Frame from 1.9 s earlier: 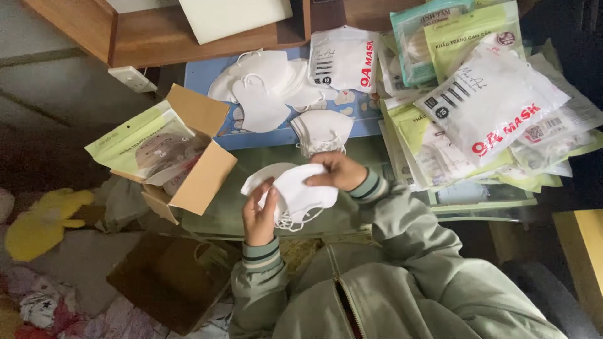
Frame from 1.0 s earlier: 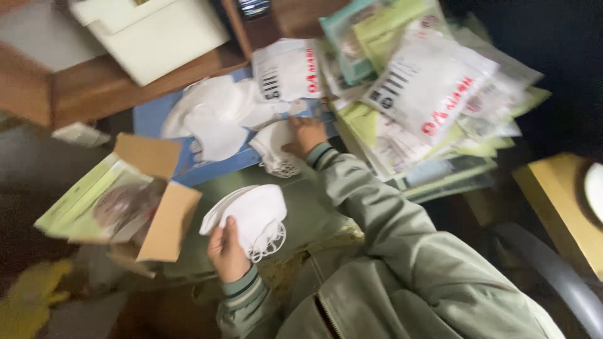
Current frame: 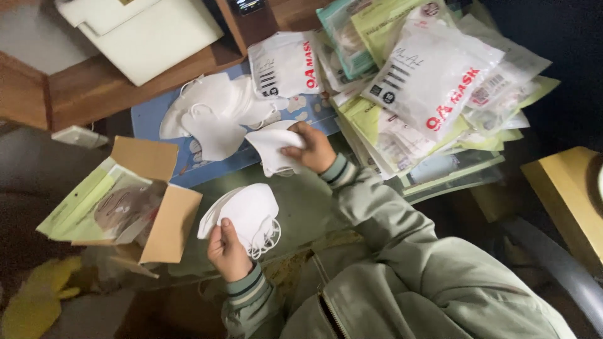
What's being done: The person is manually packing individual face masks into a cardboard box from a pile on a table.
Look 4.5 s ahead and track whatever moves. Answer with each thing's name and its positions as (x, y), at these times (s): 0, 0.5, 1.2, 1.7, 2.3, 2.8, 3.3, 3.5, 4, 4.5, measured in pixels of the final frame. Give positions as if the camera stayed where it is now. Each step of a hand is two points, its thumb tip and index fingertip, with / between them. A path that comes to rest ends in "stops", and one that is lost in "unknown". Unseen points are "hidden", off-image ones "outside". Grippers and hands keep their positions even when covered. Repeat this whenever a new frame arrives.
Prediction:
stack of white face masks: (243, 215) (249, 213) (251, 210) (252, 212) (241, 210) (239, 217) (238, 217) (225, 227) (236, 221) (247, 211)
white face mask: (275, 145) (261, 204) hidden hidden hidden hidden hidden hidden hidden hidden
white face mask: hidden (276, 139) (276, 139) (276, 139) (270, 165) (248, 209) hidden hidden hidden hidden
left hand: (225, 222)/(234, 223) (228, 213)/(230, 210) (237, 219)/(235, 217) (238, 217)/(237, 217) (228, 212)/(228, 208) (218, 222)/(226, 216) (229, 223)/(231, 220) (211, 231)/(219, 248) (219, 226)/(228, 231) (232, 216)/(233, 214)
right hand: (282, 150)/(288, 137) (264, 203)/(264, 189) (282, 148)/(288, 113) (282, 152)/(286, 109) (276, 169)/(275, 143) (248, 211)/(245, 189) (262, 167)/(266, 152) (268, 151)/(276, 119) (270, 152)/(272, 112) (269, 152)/(274, 124)

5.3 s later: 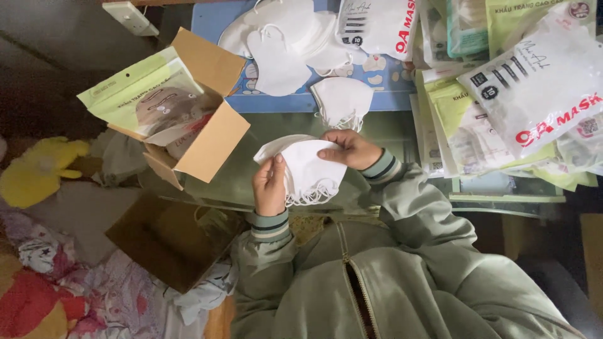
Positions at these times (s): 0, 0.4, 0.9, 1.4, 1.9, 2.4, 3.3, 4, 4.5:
white face mask: (343, 98) (343, 98) (343, 98) (343, 98) (343, 98) (348, 101) (315, 161) hidden hidden
left hand: (281, 155)/(285, 153) (289, 160)/(287, 160) (290, 159)/(287, 159) (292, 158)/(289, 159) (293, 160)/(289, 157) (287, 160)/(284, 159) (293, 157)/(290, 156) (284, 153)/(277, 152) (275, 158)/(263, 144)
right hand: (314, 155)/(314, 154) (325, 138)/(322, 132) (341, 109)/(358, 71) (347, 101)/(355, 79) (353, 94)/(355, 82) (367, 83)/(369, 81) (322, 139)/(321, 133) (346, 102)/(360, 72) (357, 88)/(357, 76)

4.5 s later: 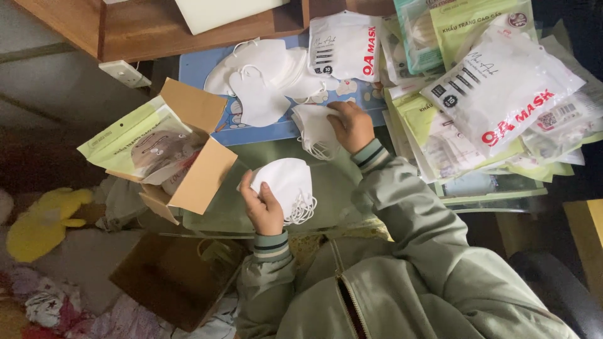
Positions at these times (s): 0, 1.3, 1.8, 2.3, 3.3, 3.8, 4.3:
white face mask: (317, 124) (309, 165) (293, 184) hidden hidden hidden hidden
white face mask: hidden (318, 125) (318, 125) (318, 125) (321, 128) (293, 191) hidden
left hand: (261, 187)/(249, 176) (260, 182)/(262, 179) (265, 184)/(267, 181) (268, 185)/(245, 171) (268, 187)/(261, 178) (273, 181)/(268, 178) (264, 185)/(261, 186)
right hand: (331, 116)/(329, 105) (320, 143)/(321, 140) (301, 153)/(302, 151) (321, 130)/(330, 100) (321, 131)/(327, 110) (287, 195)/(279, 167) (322, 125)/(338, 105)

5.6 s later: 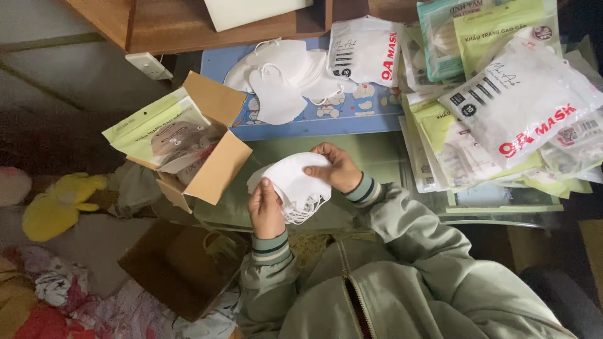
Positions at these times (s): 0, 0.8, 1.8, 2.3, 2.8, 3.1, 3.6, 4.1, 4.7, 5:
stack of white face masks: (291, 184) (236, 185) (258, 184) (270, 184) (280, 183) (280, 183) (282, 192) (295, 189) (295, 185) (290, 183)
bunch of white face masks: hidden (290, 171) (346, 99) (341, 114) stops
white face mask: hidden hidden hidden hidden hidden (344, 113) (309, 183) (299, 188) hidden hidden
left hand: (269, 177)/(277, 171) (211, 204)/(210, 198) (232, 188)/(235, 183) (245, 184)/(247, 180) (258, 181)/(262, 178) (261, 182)/(265, 178) (270, 181)/(275, 177) (275, 186)/(280, 183) (279, 186)/(281, 176) (278, 185)/(277, 174)
right hand: (302, 170)/(307, 156) (285, 202)/(271, 178) (346, 120)/(344, 89) (347, 115)/(363, 88) (354, 110)/(363, 100) (357, 101)/(358, 96) (310, 172)/(312, 170) (302, 181)/(305, 156) (344, 115)/(343, 107) (343, 121)/(361, 93)

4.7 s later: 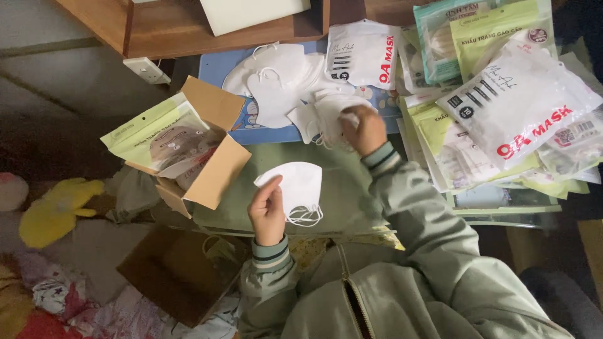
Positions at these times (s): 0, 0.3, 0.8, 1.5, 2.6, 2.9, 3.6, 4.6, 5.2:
stack of white face masks: (294, 187) (289, 186) (283, 184) (293, 186) (293, 187) (292, 187) (280, 190) (292, 187) (293, 187)
white face mask: hidden hidden (337, 126) (297, 185) hidden hidden hidden hidden hidden
white face mask: hidden hidden hidden hidden hidden hidden (316, 166) (300, 186) hidden
left hand: (278, 189)/(280, 178) (277, 188)/(276, 177) (275, 185)/(272, 176) (272, 188)/(274, 188) (272, 190)/(273, 188) (273, 183)/(276, 181) (265, 189)/(266, 187) (271, 182)/(277, 179) (270, 186)/(276, 188)
right hand: (342, 116)/(341, 109) (341, 123)/(359, 95) (348, 112)/(352, 107) (330, 127)/(330, 121) (353, 121)/(356, 108) (352, 110)/(354, 102) (328, 142)/(324, 143) (308, 165)/(305, 166) (336, 122)/(342, 106)

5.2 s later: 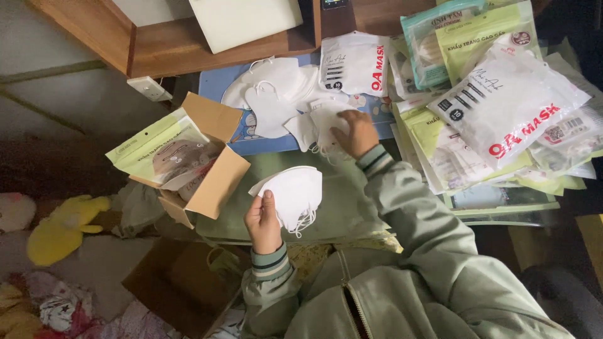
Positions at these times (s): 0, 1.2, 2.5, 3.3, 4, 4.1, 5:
white face mask: hidden (334, 134) (298, 195) (305, 194) hidden hidden hidden
left hand: (269, 193)/(275, 195) (269, 191)/(274, 194) (266, 188)/(273, 186) (270, 189)/(278, 189) (293, 198)/(293, 185) (290, 197)/(291, 185) (283, 193)/(284, 182)
right hand: (332, 129)/(337, 114) (343, 117)/(346, 111) (301, 170)/(303, 165) (312, 181)/(313, 175) (301, 185)/(300, 170) (309, 165)/(307, 163) (340, 129)/(347, 116)

